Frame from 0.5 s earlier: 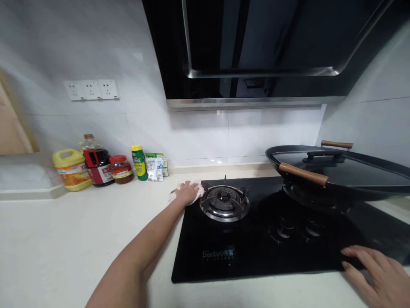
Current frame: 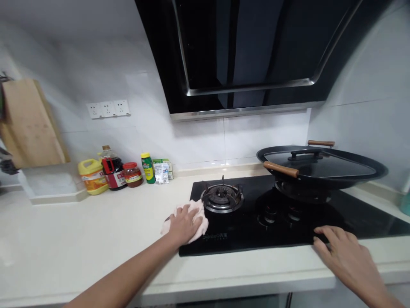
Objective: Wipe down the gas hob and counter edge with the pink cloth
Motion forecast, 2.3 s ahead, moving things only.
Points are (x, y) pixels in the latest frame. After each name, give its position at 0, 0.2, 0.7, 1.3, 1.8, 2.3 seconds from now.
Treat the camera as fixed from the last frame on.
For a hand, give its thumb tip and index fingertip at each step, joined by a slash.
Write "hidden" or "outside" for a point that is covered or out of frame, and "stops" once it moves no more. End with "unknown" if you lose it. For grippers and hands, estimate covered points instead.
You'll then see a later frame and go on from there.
pink cloth: (190, 220) (197, 227) (231, 231) (241, 254) (239, 225) (241, 218)
left hand: (199, 217)/(199, 210) (214, 227)/(210, 217) (250, 235)/(247, 224) (236, 251)/(230, 219) (157, 253)/(161, 246) (161, 256)/(161, 247)
right hand: (319, 239)/(316, 234) (319, 237)/(316, 234) (317, 237)/(315, 232) (255, 248)/(249, 226) (241, 228)/(237, 221) (233, 219)/(241, 210)

